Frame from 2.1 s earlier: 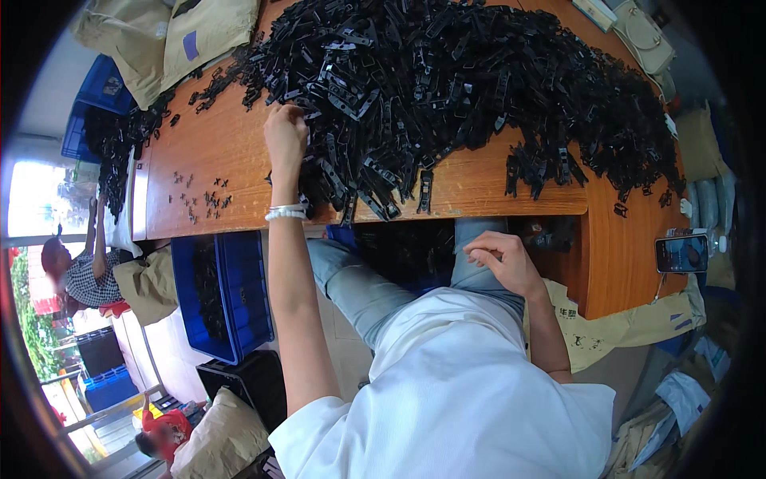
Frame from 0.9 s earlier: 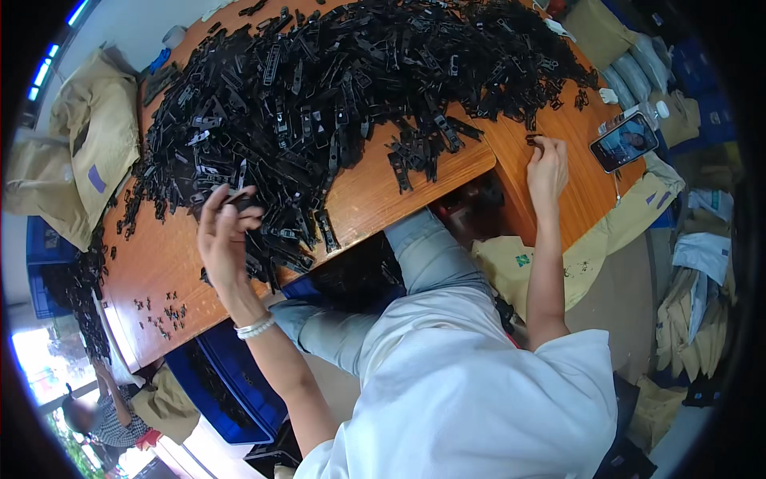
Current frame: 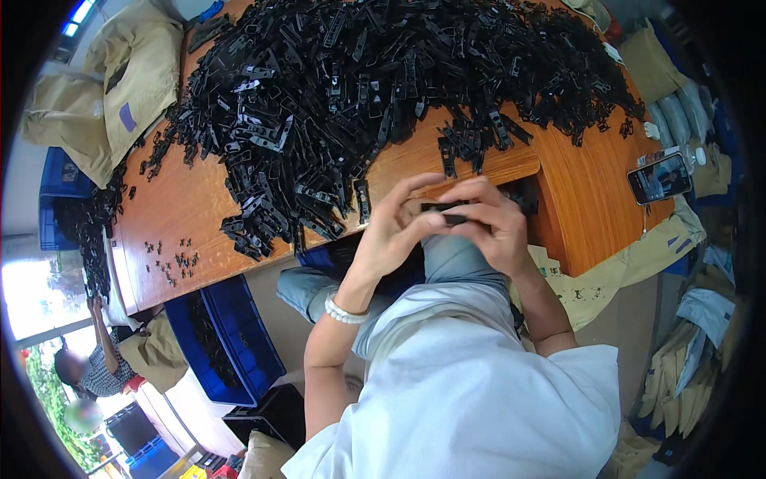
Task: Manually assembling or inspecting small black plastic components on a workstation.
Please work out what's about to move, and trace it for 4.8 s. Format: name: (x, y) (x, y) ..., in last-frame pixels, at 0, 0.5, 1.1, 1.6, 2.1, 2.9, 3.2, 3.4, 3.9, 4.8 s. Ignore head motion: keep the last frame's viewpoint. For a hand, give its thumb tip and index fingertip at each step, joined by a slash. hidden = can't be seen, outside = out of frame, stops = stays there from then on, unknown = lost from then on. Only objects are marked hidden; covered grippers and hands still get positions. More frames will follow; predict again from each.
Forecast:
black plastic buckle frame: (443, 213) (503, 166) (454, 178) (438, 186) (459, 189) (460, 181) (446, 178) (439, 183) (424, 204) hidden
black plastic lever: hidden (463, 141) (436, 177) (419, 185) hidden hidden hidden hidden hidden hidden
long black plastic plate: hidden hidden hidden hidden (352, 54) (396, 92) (408, 164) (422, 176) (419, 195) hidden
left hand: (439, 217)/(435, 178) (446, 152)/(451, 142) (434, 186)/(446, 181) (448, 189)/(442, 197) (352, 51)/(349, 47) (392, 91)/(390, 76) (415, 174)/(419, 151) (424, 194)/(428, 154) (424, 221)/(415, 186) (232, 151)/(231, 135)
right hand: (454, 224)/(449, 210) (515, 174)/(509, 169) (478, 178)/(471, 182) (457, 188)/(456, 179) (476, 188)/(470, 183) (479, 178)/(470, 171) (470, 175)/(459, 166) (461, 180)/(455, 170) (439, 205)/(436, 171) (434, 242)/(422, 236)

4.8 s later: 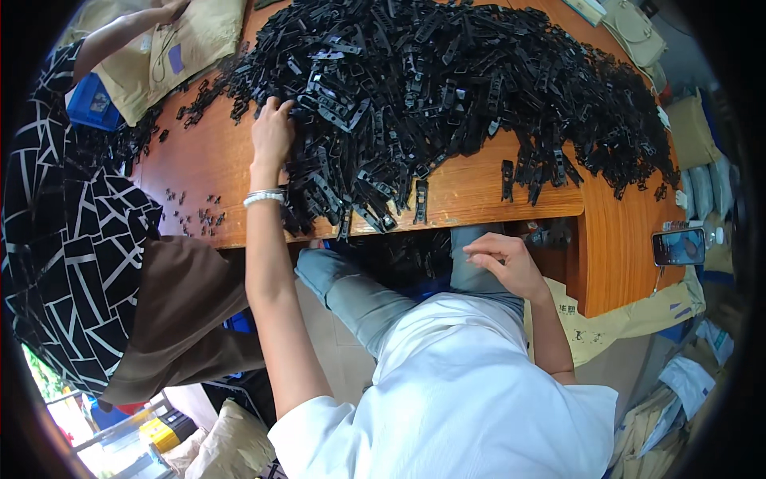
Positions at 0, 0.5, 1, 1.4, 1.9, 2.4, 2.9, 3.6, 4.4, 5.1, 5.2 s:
black plastic buckle frame: hidden (278, 128) (529, 255) (586, 243) hidden hidden hidden hidden hidden (504, 217) (502, 217)
left hand: (287, 118)/(291, 101) (290, 125)/(282, 110) (523, 262)/(539, 240) (575, 244)/(594, 231) (579, 212)/(593, 200) (553, 211)/(565, 197) (538, 209)/(553, 191) (529, 236)/(551, 214) (543, 228)/(561, 212) (510, 229)/(512, 214) (507, 231)/(510, 211)
right hand: (477, 257)/(467, 248) (533, 212)/(531, 208) (639, 164)/(639, 158) (636, 122)/(632, 112) (606, 93)/(595, 83) (578, 79)/(574, 73) (561, 74)/(560, 66) (609, 111)/(603, 99) (596, 174)/(601, 166) (608, 171)/(604, 172) (612, 172)/(607, 172)

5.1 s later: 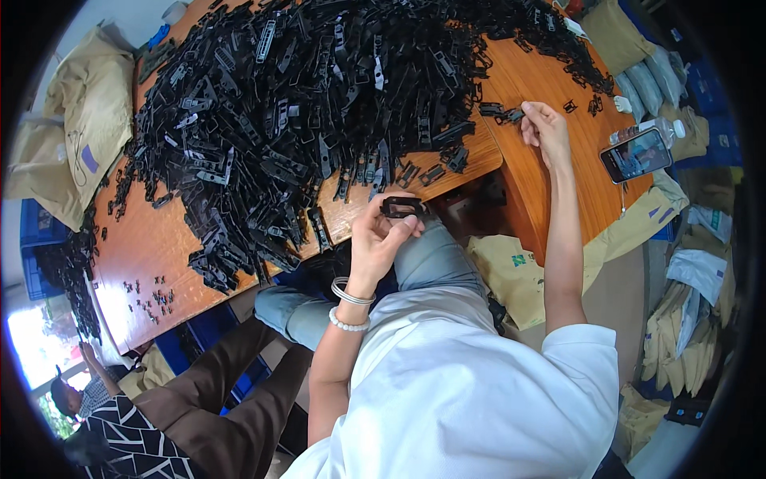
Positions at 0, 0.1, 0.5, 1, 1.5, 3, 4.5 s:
black plastic buckle frame: (403, 207) (400, 208) (413, 217) (423, 221) (395, 219) (444, 193) (404, 222)
small black plastic clip: (515, 115) (518, 111) (430, 206) hidden hidden hidden hidden
long black plastic plate: hidden hidden hidden hidden hidden (440, 117) (397, 217)
left hand: (413, 217)/(411, 200) (411, 220)/(408, 198) (419, 233)/(414, 202) (407, 246)/(403, 220) (354, 237)/(350, 230) (444, 125)/(431, 118) (409, 243)/(399, 203)
right hand: (521, 106)/(518, 108) (525, 106)/(520, 108) (438, 227)/(426, 217) (438, 239)/(430, 219) (415, 211)/(408, 212) (460, 196)/(458, 184) (422, 214)/(419, 193)

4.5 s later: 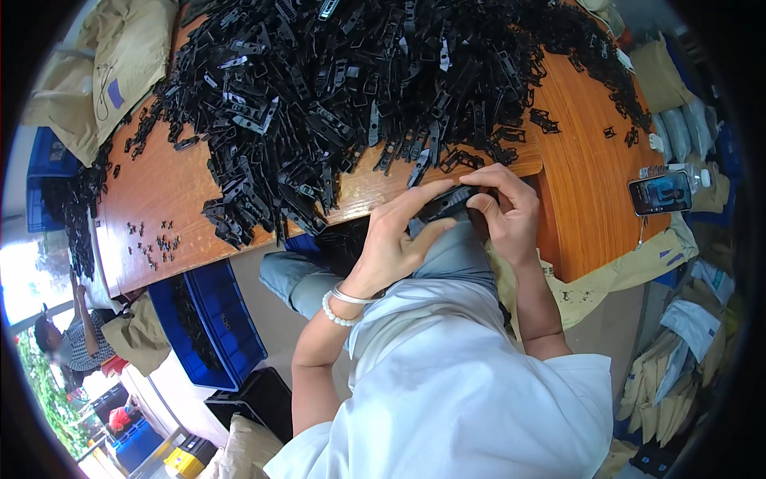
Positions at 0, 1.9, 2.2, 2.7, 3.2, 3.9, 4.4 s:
black plastic buckle frame: hidden (213, 137) (284, 165) (379, 217) (451, 203) (444, 191) (426, 201)
small black plastic clip: hidden (446, 217) (424, 205) (397, 224) hidden hidden hidden
black plastic lever: hidden hidden hidden hidden (420, 163) (402, 175) (407, 203)
left hand: (445, 226)/(444, 184) (220, 135)/(211, 131) (285, 172)/(278, 149) (384, 232)/(387, 206) (430, 179)/(425, 173) (399, 192)/(395, 186) (409, 211)/(417, 207)
right hand: (465, 199)/(464, 178) (450, 221)/(450, 215) (436, 210)/(436, 201) (406, 232)/(398, 221) (468, 204)/(464, 208) (459, 191)/(450, 197) (451, 191)/(444, 202)

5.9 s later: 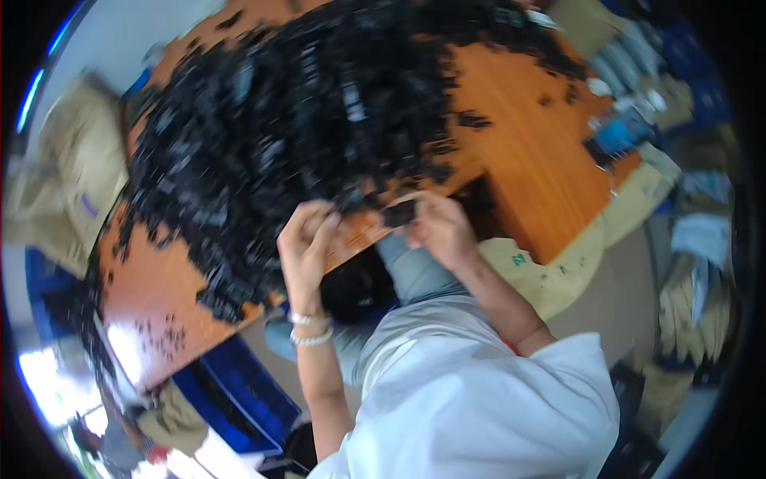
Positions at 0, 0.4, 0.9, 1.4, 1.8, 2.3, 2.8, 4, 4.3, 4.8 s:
black plastic buckle frame: (400, 213) (357, 261) (365, 264) (361, 270) hidden hidden hidden hidden hidden hidden
long black plastic plate: (345, 204) (350, 258) (358, 256) (355, 266) hidden hidden hidden hidden hidden hidden
black plastic buckle frame: (161, 248) (161, 248) (161, 248) (161, 248) (161, 248) (165, 248) (325, 256) (402, 232) (391, 237) (381, 246)
black plastic lever: (375, 212) (375, 212) (375, 212) (375, 212) (375, 212) (375, 212) (375, 212) (385, 215) (382, 233) (368, 247)
left hand: (332, 216)/(331, 207) (343, 241)/(353, 230) (368, 273)/(365, 251) (374, 282)/(361, 261) (247, 259)/(246, 256) (179, 239)/(176, 241) (337, 262)/(328, 236) (378, 229)/(372, 223) (367, 229)/(383, 242) (396, 242)/(392, 250)
right hand: (419, 201)/(400, 203) (374, 239)/(363, 241) (381, 269)/(376, 250) (383, 262)/(364, 247) (380, 276)/(363, 274) (404, 250)/(396, 250) (412, 209)/(416, 202) (424, 230)/(421, 224) (414, 230)/(416, 228) (402, 242)/(400, 233)

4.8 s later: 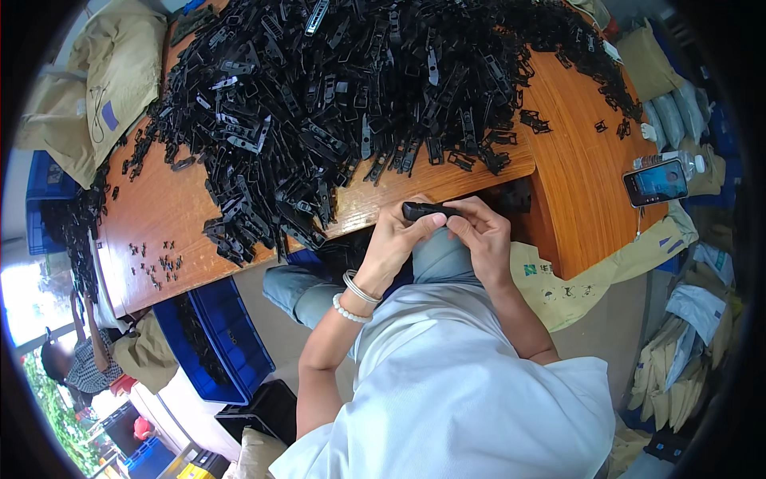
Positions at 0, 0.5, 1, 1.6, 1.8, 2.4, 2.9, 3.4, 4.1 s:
black plastic buckle frame: (432, 213) (451, 194) (440, 202) (426, 227) (421, 228) (391, 249) hidden hidden hidden
long black plastic plate: hidden hidden (437, 190) (419, 209) (419, 212) (404, 235) hidden hidden hidden
black plastic buckle frame: (183, 164) (183, 164) (183, 164) (183, 164) (183, 164) (183, 164) (184, 158) (187, 162) (419, 237)
small black plastic clip: (461, 160) (461, 160) (461, 160) (461, 160) (461, 160) hidden hidden (465, 162) (443, 212)
left hand: (442, 214)/(434, 222) (415, 127)/(406, 127) (410, 212)/(424, 182) (428, 239)/(419, 212) (423, 246)/(415, 213) (400, 251)/(401, 228) (198, 154)/(198, 151) (201, 167)/(196, 165) (401, 221)/(431, 215)
right hand: (448, 217)/(447, 207) (463, 201)/(459, 193) (458, 207)/(449, 193) (447, 231)/(447, 215) (443, 229)/(444, 205) (428, 242)/(414, 223) (425, 241)/(413, 235) (468, 176)/(472, 168) (451, 220)/(441, 222)

